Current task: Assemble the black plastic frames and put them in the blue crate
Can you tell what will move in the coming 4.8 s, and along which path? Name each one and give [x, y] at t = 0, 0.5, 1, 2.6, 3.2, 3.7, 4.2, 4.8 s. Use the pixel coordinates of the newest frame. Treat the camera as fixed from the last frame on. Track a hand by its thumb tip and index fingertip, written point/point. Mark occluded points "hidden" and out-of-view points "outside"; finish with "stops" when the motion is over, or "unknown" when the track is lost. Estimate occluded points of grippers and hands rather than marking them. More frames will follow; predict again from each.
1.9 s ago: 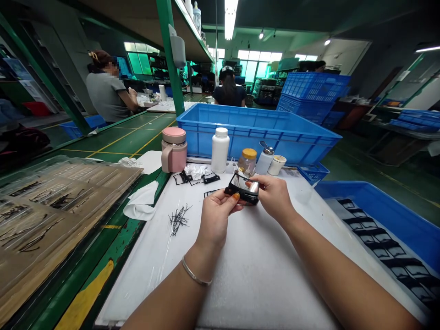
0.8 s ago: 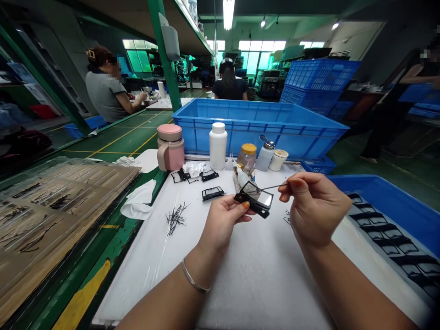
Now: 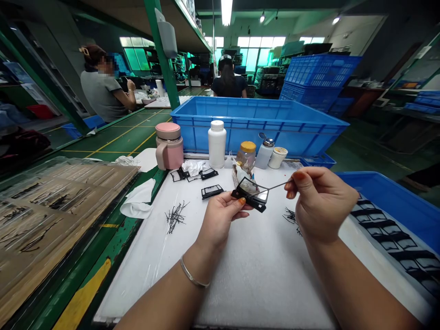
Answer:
black plastic frame with clear window: [250, 194] [243, 187] [229, 179] [346, 220] hidden hidden hidden hidden
black plastic frame with clear window: [211, 191] [211, 191] [211, 191] [211, 191] [211, 191] [211, 191] [216, 189] [227, 178]
thin metal pick tool: [277, 186] [295, 175] hidden hidden hidden hidden hidden hidden
left hand: [249, 198]/[250, 197] [240, 192]/[241, 191] [228, 184]/[226, 182] unknown
right hand: [294, 171]/[293, 175] [332, 155]/[322, 164] [251, 164]/[252, 170] [393, 215]/[387, 218] unknown

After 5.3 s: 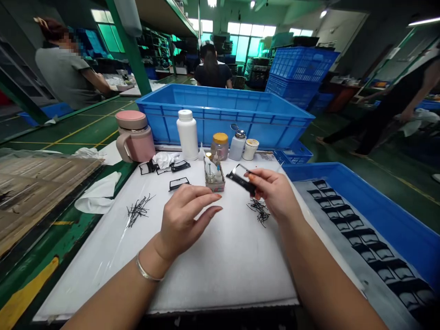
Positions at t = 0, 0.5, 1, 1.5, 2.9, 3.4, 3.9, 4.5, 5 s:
black plastic frame with clear window: [242, 179] [255, 171] [256, 170] [234, 183] [220, 190] stops
left hand: [218, 207]/[222, 199] [246, 210]/[253, 212] [251, 204]/[249, 209] [227, 201]/[225, 193] [218, 196]/[220, 197] [217, 194]/[219, 195] [219, 196]/[222, 197] stops
right hand: [248, 176]/[245, 176] [260, 169]/[258, 166] [261, 167]/[260, 166] [240, 187]/[236, 183] [224, 202]/[216, 191] stops

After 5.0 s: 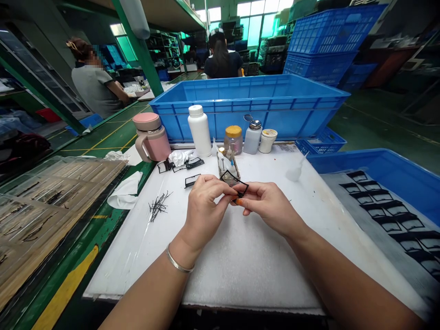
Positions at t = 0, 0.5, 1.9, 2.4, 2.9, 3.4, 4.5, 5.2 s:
left hand: [234, 192]/[238, 195] [234, 192]/[237, 193] [231, 193]/[235, 196] [232, 189]/[225, 172] [230, 184]/[224, 182] [231, 185]/[226, 183] [233, 187]/[228, 187] [229, 182]/[226, 181]
right hand: [236, 200]/[228, 190] [236, 200]/[230, 190] [240, 196]/[232, 197] [239, 194]/[233, 192] [238, 195]/[228, 191] [237, 194]/[230, 194] [240, 194]/[234, 195] [240, 192]/[242, 196]

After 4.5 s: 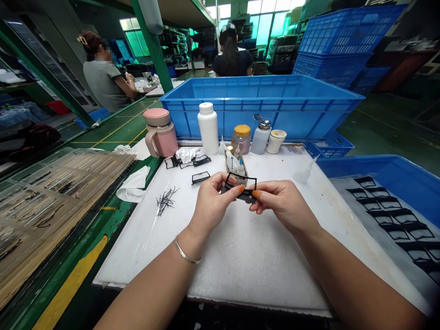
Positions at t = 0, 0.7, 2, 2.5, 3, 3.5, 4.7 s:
black plastic frame with clear window: [241, 187] [244, 186] [247, 182] [249, 181] [244, 186] stops
small thin black plastic strip: hidden hidden [171, 174] [238, 183] [237, 185] [238, 186] [240, 190]
left hand: [244, 185]/[238, 185] [240, 180]/[237, 179] [171, 178]/[176, 173] [240, 184]/[236, 182] [230, 187]/[232, 189] [230, 187]/[234, 189] [235, 188]/[238, 190]
right hand: [251, 192]/[244, 193] [251, 191]/[251, 195] [254, 186]/[252, 188] [253, 185]/[252, 189] [248, 188]/[243, 188] [246, 193]/[243, 189] [241, 193]/[242, 190]

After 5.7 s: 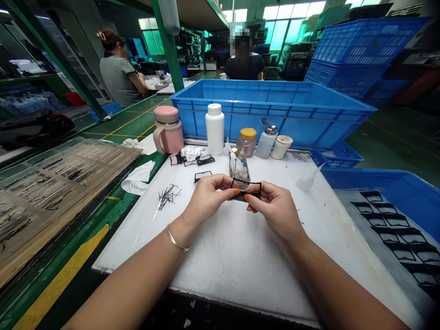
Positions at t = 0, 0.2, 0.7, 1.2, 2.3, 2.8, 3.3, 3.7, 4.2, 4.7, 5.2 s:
right hand: [245, 197]/[245, 192] [246, 198]/[244, 193] [246, 199]/[245, 192] [245, 199]/[246, 194] [245, 191]/[244, 192] [245, 195]/[244, 191] [244, 195]/[245, 191] [244, 195]/[245, 191] [244, 195]/[245, 192] [252, 184]/[241, 187] [250, 185]/[241, 188]

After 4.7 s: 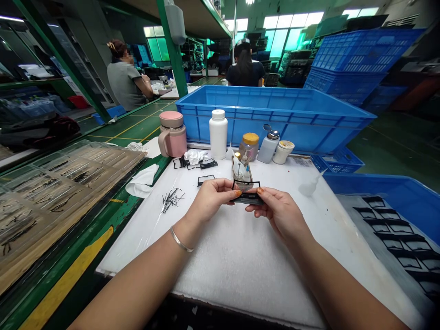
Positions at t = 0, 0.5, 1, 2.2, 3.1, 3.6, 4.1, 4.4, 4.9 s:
black plastic frame with clear window: [246, 192] [246, 192] [245, 191] [255, 195] [246, 186] [251, 191] [250, 199] [251, 203] [250, 205]
left hand: [243, 191]/[240, 191] [242, 190]/[240, 190] [242, 190]/[240, 189] [251, 200]/[246, 182] [243, 193]/[245, 187] [247, 195]/[248, 185] [247, 196]/[248, 196] [246, 198]/[246, 195] [245, 197]/[244, 193]
right hand: [257, 188]/[246, 191] [254, 190]/[245, 192] [257, 188]/[246, 192] [266, 183]/[261, 190] [266, 183]/[255, 185] [258, 188]/[259, 199] [257, 192]/[262, 207] stops

